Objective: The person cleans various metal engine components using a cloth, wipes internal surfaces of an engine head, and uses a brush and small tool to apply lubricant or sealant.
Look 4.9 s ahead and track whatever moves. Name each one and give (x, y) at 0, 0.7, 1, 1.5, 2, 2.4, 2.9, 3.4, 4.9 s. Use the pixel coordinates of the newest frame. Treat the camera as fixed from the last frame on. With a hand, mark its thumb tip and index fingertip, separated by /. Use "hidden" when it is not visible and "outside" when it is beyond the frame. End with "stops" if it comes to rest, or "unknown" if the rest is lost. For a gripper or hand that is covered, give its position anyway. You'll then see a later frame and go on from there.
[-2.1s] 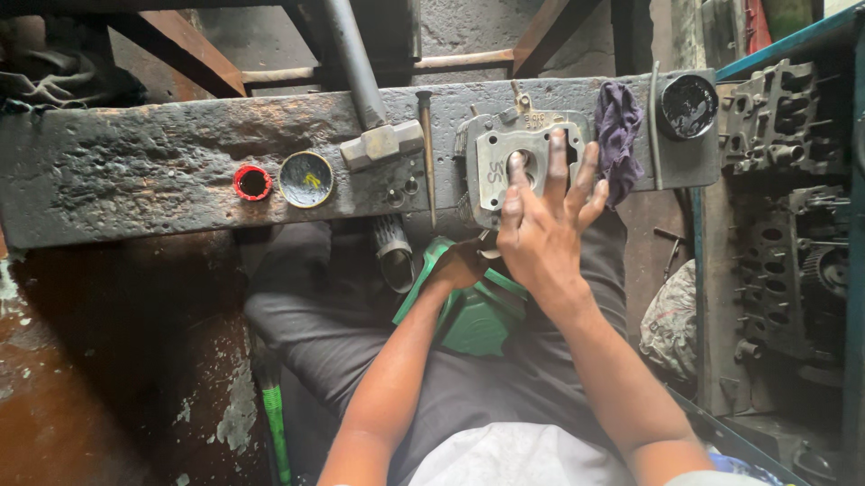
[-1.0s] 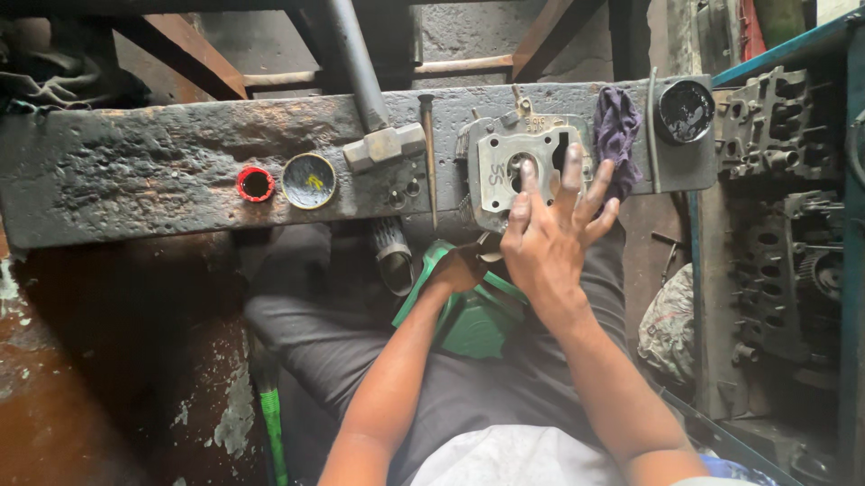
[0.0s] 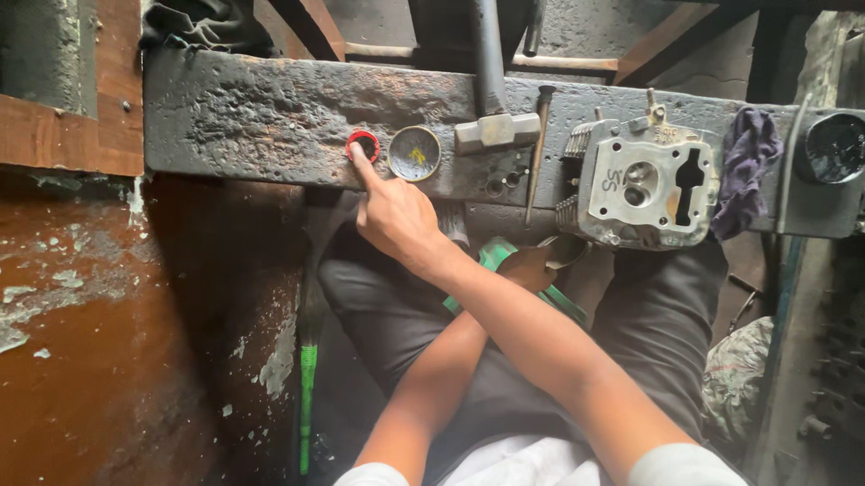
purple cloth: (745, 170) (745, 170) (745, 170) (745, 170) (745, 170) (745, 170) (745, 170) (748, 163) (703, 364)
left hand: (551, 274)/(550, 261) (553, 276)/(555, 260) (553, 282)/(550, 273) (547, 276)/(549, 264) (546, 276)/(547, 264) (544, 276)/(547, 263) (541, 275)/(544, 265) (536, 275)/(533, 258) (696, 345)/(735, 336)
right hand: (369, 203)/(358, 141) (368, 198)/(367, 139) (550, 264)/(541, 199) (633, 271)/(626, 204) (648, 269)/(642, 206) (637, 262)/(639, 206) (641, 265)/(649, 216) (717, 203)/(729, 187) (724, 383)/(704, 324)

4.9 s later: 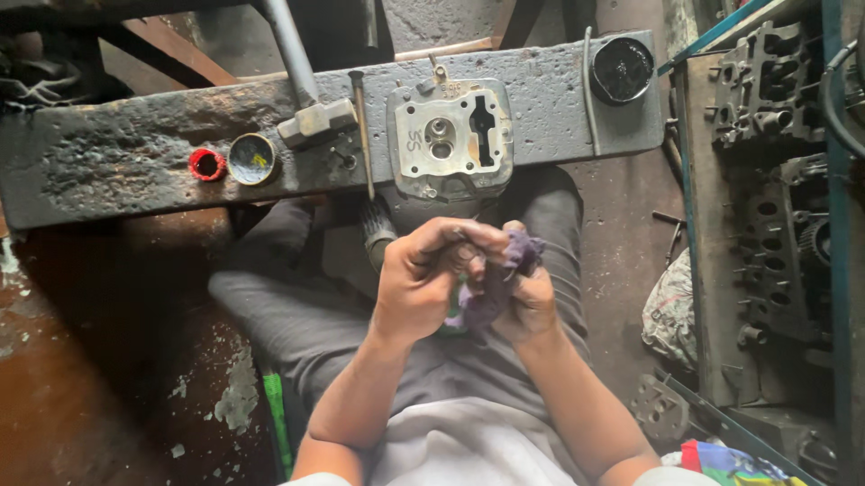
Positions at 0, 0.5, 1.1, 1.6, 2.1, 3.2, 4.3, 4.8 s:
purple cloth: (503, 273) (478, 278) (596, 166) (535, 113) stops
steel engine valve: hidden (448, 229) (388, 226) (259, 205) (143, 186) (159, 173) (436, 154) (436, 161)
left hand: (469, 254)/(483, 235) (471, 242)/(443, 239) (401, 228)/(380, 220) (188, 216)/(195, 211) (183, 188)/(118, 189) (189, 172)/(152, 174) (429, 168)/(431, 141) (400, 178)/(435, 144)
right hand: (521, 284)/(508, 239) (490, 275)/(481, 236) (561, 158)/(586, 143) (554, 175)/(563, 162) (540, 177)/(553, 154) (504, 180)/(519, 158) (457, 200)/(513, 148) (455, 200)/(509, 148)

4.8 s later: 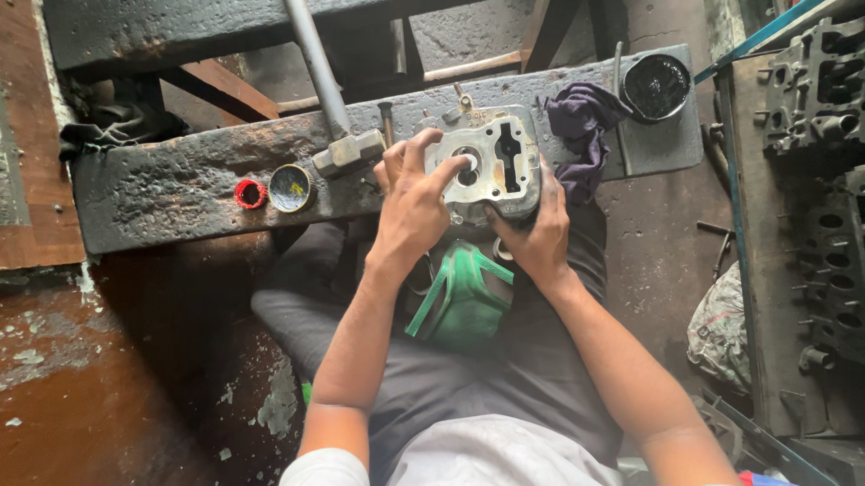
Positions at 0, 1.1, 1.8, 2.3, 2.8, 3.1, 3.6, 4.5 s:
finned aluminium cylinder head: (478, 165) (474, 258) (441, 372) (437, 362) (431, 323) (400, 297) (398, 268) (398, 252)
steel engine valve: (468, 175) (452, 254) (390, 359) (388, 336) (401, 301) (375, 292) hidden hidden
small steel engine valve: (368, 183) (368, 183) (368, 183) (368, 183) (368, 183) (368, 183) (330, 177) (264, 166)
left hand: (433, 193)/(467, 158) (427, 285)/(404, 235) (327, 360)/(351, 286) (317, 348)/(350, 285) (367, 322)/(356, 274) (365, 323)/(349, 290) (379, 282)/(350, 270) (392, 270)/(353, 260)
right hand: (487, 212)/(542, 160) (593, 217)/(560, 197) (566, 381)/(544, 295) (549, 349)/(507, 270) (516, 266)/(467, 243) (436, 230)/(419, 215) (319, 235)/(292, 185) (221, 151)/(226, 166)

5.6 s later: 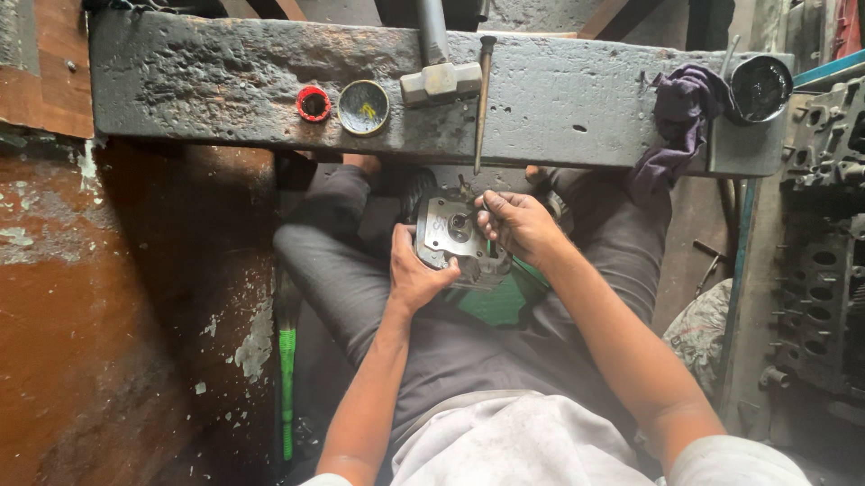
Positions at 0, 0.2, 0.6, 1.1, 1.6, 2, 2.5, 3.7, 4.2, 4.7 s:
finned aluminium cylinder head: (462, 236) (464, 235) (462, 238) (462, 237) (467, 242) (506, 239) (602, 49) (598, 80) stops
purple cloth: (683, 119) (683, 119) (683, 119) (683, 119) (683, 119) (683, 119) (683, 119) (581, 261) (634, 228) (520, 299)
steel engine valve: hidden hidden hidden hidden (464, 241) (492, 250) hidden hidden hidden hidden
small steel engine valve: (478, 212) (477, 212) (468, 217) (461, 224) (468, 229) (509, 235) hidden hidden hidden hidden
left hand: (454, 260)/(422, 232) (457, 261)/(423, 232) (456, 261)/(424, 233) (455, 262)/(424, 234) (455, 263)/(427, 233) (489, 285)/(458, 244) (557, 214)/(531, 177) (551, 228)/(586, 242) (608, 324)/(623, 312) (496, 221)/(496, 248)
right hand: (491, 194)/(480, 203) (488, 195)/(478, 206) (476, 207)/(468, 214) (467, 220)/(482, 215) (511, 208)/(524, 191) (546, 247)/(574, 226) (571, 59)/outside (592, 288)/(610, 262) (619, 234)/(629, 223) (548, 319)/(524, 279)

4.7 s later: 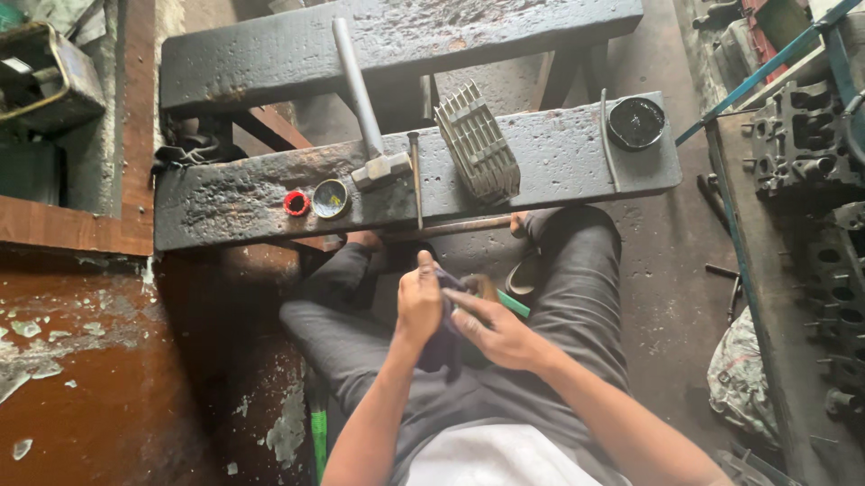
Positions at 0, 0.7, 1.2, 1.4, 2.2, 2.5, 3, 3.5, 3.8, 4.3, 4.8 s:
purple cloth: (443, 313) (482, 302) (467, 301) (438, 290) (456, 296) (442, 290) (418, 292) (449, 283) (442, 306) (462, 275) (495, 305)
left hand: (423, 257)/(437, 282) (489, 317)/(475, 302) (449, 278)/(461, 280) (413, 266)/(424, 282) (447, 310)/(448, 289) (427, 289)/(430, 273) (393, 275)/(403, 285) (455, 296)/(449, 293) (417, 273)/(444, 292) (447, 306)/(469, 277) (460, 343)/(472, 297)
right hand: (455, 320)/(440, 295) (489, 273)/(484, 281) (472, 313)/(458, 286) (450, 313)/(444, 283) (474, 317)/(473, 317) (468, 315)/(466, 310) (479, 310)/(484, 304) (462, 341)/(446, 325) (453, 332)/(437, 311) (463, 292)/(467, 275) (495, 252)/(479, 272)

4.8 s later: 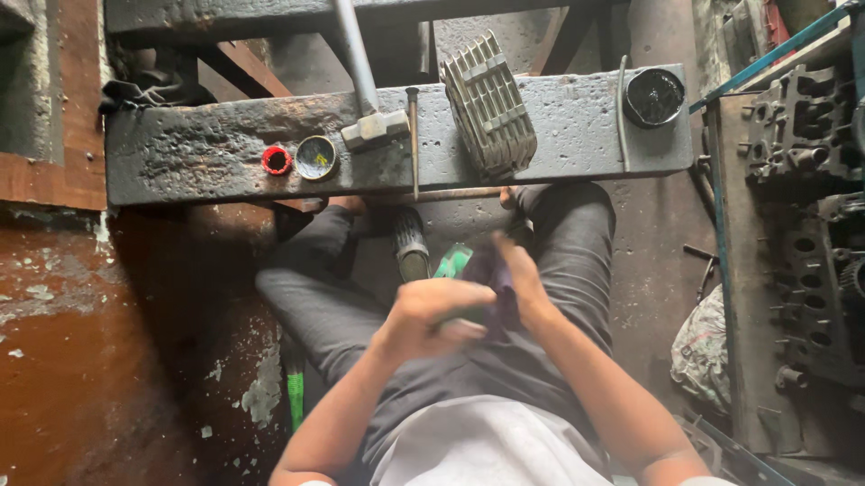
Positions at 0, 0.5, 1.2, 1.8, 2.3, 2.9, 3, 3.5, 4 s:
purple cloth: (495, 286) (437, 301) (446, 296) (457, 243) (457, 247) (513, 226) (541, 190) (556, 137) (548, 135)
left hand: (469, 336)/(482, 286) (367, 223)/(401, 183) (405, 217)/(438, 193) (446, 232)/(483, 236) (433, 226)/(459, 233) (500, 270)/(506, 243) (489, 261)/(497, 237) (475, 266)/(469, 253) (473, 268)/(467, 254)
right hand: (500, 232)/(481, 252) (418, 306)/(442, 312) (421, 301)/(441, 313) (476, 263)/(477, 247) (473, 277)/(460, 243) (525, 213)/(523, 217) (556, 177)/(566, 163) (551, 137)/(575, 136) (551, 152)/(560, 136)

